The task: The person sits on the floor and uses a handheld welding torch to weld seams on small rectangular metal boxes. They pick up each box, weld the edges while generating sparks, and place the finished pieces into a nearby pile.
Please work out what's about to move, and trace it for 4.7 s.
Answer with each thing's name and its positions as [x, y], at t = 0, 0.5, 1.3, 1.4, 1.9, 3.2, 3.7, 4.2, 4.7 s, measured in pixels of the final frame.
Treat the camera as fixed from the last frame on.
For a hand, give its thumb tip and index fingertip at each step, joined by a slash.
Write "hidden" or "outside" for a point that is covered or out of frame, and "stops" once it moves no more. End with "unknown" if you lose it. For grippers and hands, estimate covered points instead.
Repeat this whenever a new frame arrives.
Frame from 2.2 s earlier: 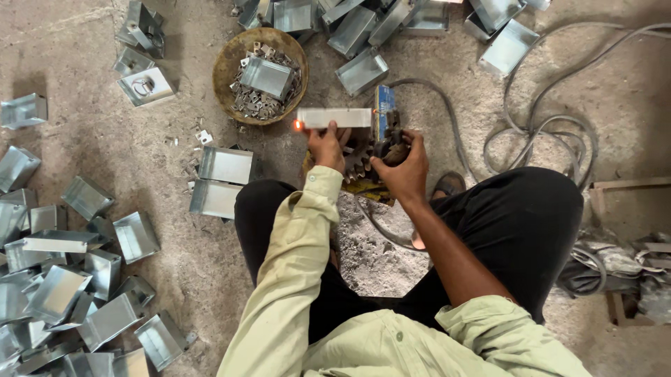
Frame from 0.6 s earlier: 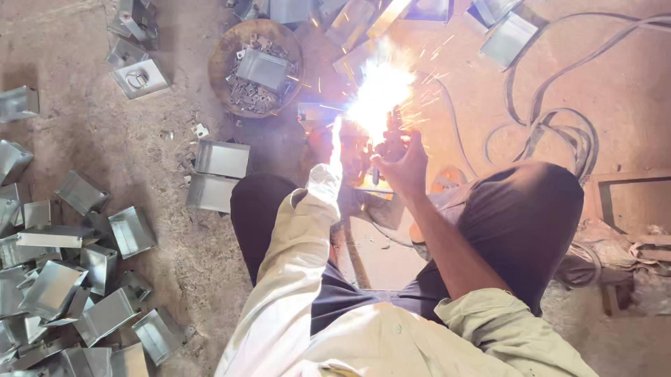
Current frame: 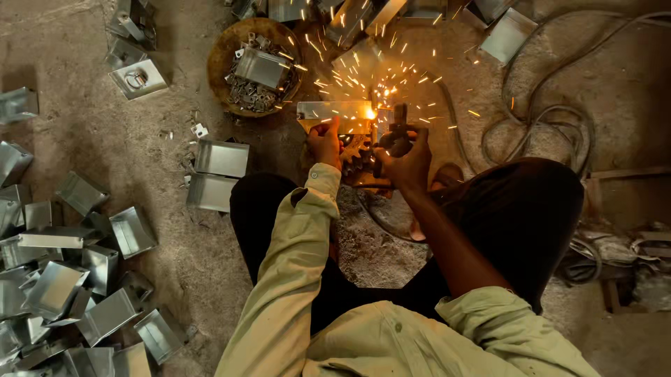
handheld welding torch: [397, 138] [397, 146] [398, 151] [399, 153] [386, 155] [424, 154] [416, 157] [408, 154] [404, 148]
rectangular metal box: [334, 114] [337, 119] [336, 119] [335, 119] [333, 118] outside hidden hidden hidden
rectangular metal box: [211, 193] [211, 193] [211, 193] [211, 193] [211, 193] [211, 193] [211, 193] [224, 194] [295, 109]
left hand: [336, 118]/[331, 127] [337, 122]/[332, 131] [337, 122]/[335, 128] [337, 122]/[335, 127] [336, 120]/[333, 127] [69, 186]/[73, 174] [246, 233]/[247, 232] [226, 207]/[226, 196] [287, 104]/[289, 98]
right hand: [386, 148]/[403, 132] [376, 157]/[405, 136] [399, 143]/[403, 141] [406, 139]/[399, 144] [379, 160]/[394, 128] [419, 141]/[431, 133] [412, 146]/[424, 141] [405, 145]/[410, 144] [395, 150]/[409, 139]

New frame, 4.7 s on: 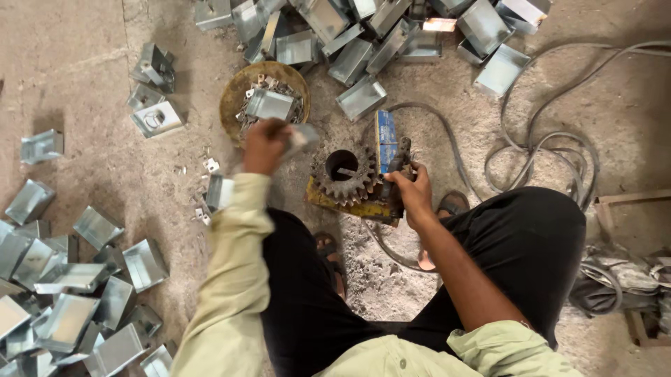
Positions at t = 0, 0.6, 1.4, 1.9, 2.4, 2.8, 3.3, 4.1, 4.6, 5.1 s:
handheld welding torch: [399, 173] [392, 165] [383, 165] [386, 169] [393, 164] stops
rectangular metal box: [294, 139] [350, 155] [338, 159] stops
left hand: [286, 134]/[288, 129] [339, 128]/[340, 121] [287, 133]/[287, 127] [287, 132]/[289, 127] [287, 131]/[289, 127] [288, 132]/[290, 127] [288, 132]/[291, 127] [293, 129]/[294, 125] [293, 126]/[293, 122] outside/[432, 342]
right hand: [390, 175]/[404, 165] [374, 183]/[403, 150] [368, 184]/[394, 150] [369, 187]/[393, 152] [379, 177]/[401, 153] [375, 184]/[398, 151] [373, 186]/[394, 151] [375, 185]/[395, 152] [378, 185]/[399, 155] [374, 180]/[400, 150]

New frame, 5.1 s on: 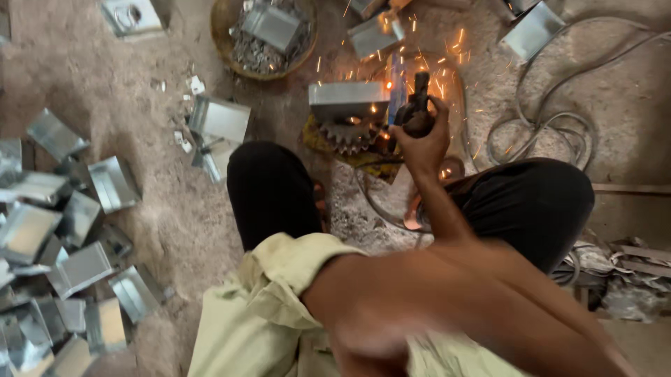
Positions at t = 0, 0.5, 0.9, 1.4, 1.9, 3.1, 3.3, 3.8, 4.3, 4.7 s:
handheld welding torch: [416, 112] [418, 114] [434, 134] [429, 120] [411, 125] [409, 128] [410, 126] [417, 119] stops
rectangular metal box: [348, 99] [348, 99] [358, 103] [343, 61] [347, 88] [348, 89] [347, 87] [348, 91] [340, 88] [351, 105]
left hand: outside/[553, 344] outside [357, 100]/[350, 57] [348, 68]/[342, 67] [349, 88]/[356, 93] [354, 93]/[357, 101] [353, 92]/[357, 99] [351, 91]/[356, 97] [354, 107]/[357, 98] [364, 92]/[364, 90]
right hand: [393, 128]/[430, 98] [396, 128]/[431, 101] [450, 114]/[435, 118] [416, 124]/[436, 115] [387, 143]/[424, 114] [390, 142]/[405, 118] [391, 137]/[417, 109] [392, 136]/[426, 108] stops

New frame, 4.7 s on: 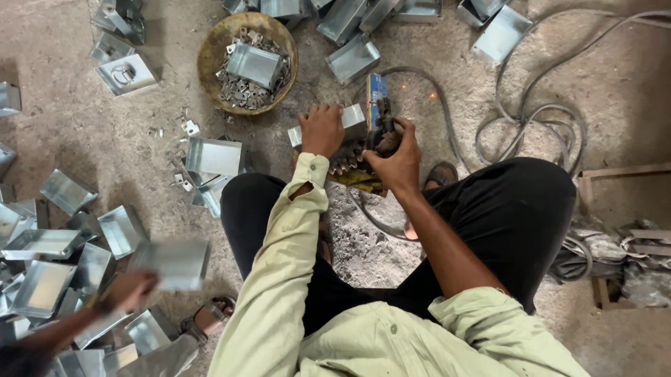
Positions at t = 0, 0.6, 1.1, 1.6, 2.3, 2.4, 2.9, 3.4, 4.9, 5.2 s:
rectangular metal box: [327, 127] [330, 129] [330, 129] [330, 129] [324, 98] [327, 103] [329, 107] [330, 108] [324, 106] [319, 104]
left hand: [338, 113]/[338, 111] [276, 78]/[285, 70] [285, 75]/[287, 70] [281, 77]/[288, 69] [323, 101]/[317, 95] [320, 105]/[315, 100] [327, 108]/[328, 113] [328, 107]/[329, 115] [327, 106]/[330, 110] [334, 106]/[336, 106]

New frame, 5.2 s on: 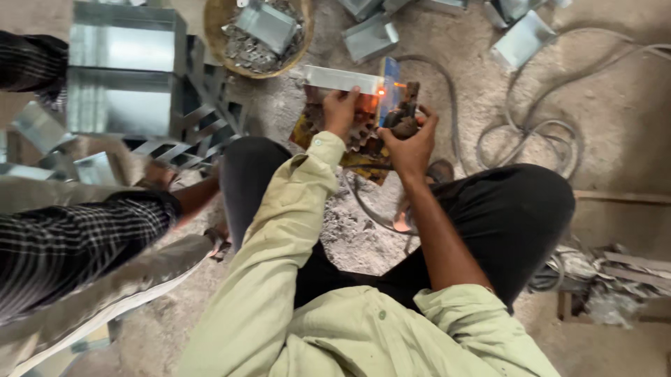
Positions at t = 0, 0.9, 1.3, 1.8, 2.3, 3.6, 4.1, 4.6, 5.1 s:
handheld welding torch: [405, 116] [423, 126] [433, 127] [433, 124] [433, 127] [414, 119] stops
rectangular metal box: [342, 85] [355, 93] [338, 82] hidden hidden hidden hidden hidden hidden
rectangular metal box: [124, 104] [124, 104] [124, 104] [124, 104] [165, 117] [369, 103] stops
left hand: [356, 90]/[357, 91] [366, 95]/[369, 97] [350, 82]/[353, 84] [33, 74]/[2, 45] [139, 128]/[136, 123] [361, 113]/[367, 79] [336, 39]/[336, 31] [315, 31]/[330, 28] [321, 31]/[336, 29]
right hand: [380, 132]/[420, 109] [401, 134]/[443, 113] [414, 130]/[452, 113] [411, 126]/[446, 110] [419, 126]/[445, 119] [391, 134]/[426, 105] stops

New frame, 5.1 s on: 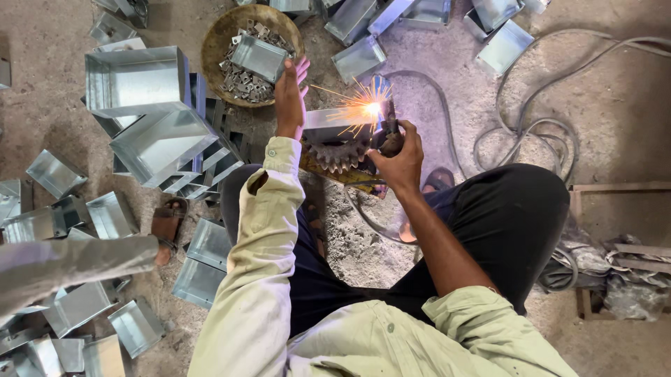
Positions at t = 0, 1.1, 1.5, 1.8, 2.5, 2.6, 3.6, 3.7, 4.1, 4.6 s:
handheld welding torch: [390, 135] [400, 130] [392, 132] [382, 133] [379, 128] [378, 129] [387, 125] [393, 123] [389, 126] [396, 128]
rectangular metal box: [338, 123] [348, 123] [331, 93] [324, 99] [327, 105] [327, 105] [326, 104] [328, 107] [328, 109] [329, 125]
left hand: [285, 64]/[302, 58] [345, 136]/[342, 110] [329, 101]/[329, 97] [327, 105]/[329, 105] [332, 107]/[335, 112] [331, 107]/[335, 112] [334, 107]/[337, 113] [334, 108]/[336, 115] [331, 109]/[333, 111] [333, 146]/[334, 144]
right hand: [371, 151]/[398, 121] [379, 144]/[412, 118] [372, 146]/[405, 120] [363, 149]/[393, 118] [362, 147]/[388, 114] [362, 147]/[388, 114] [369, 141]/[395, 113] [372, 139]/[398, 111] [370, 141]/[400, 113] [376, 140]/[405, 113]

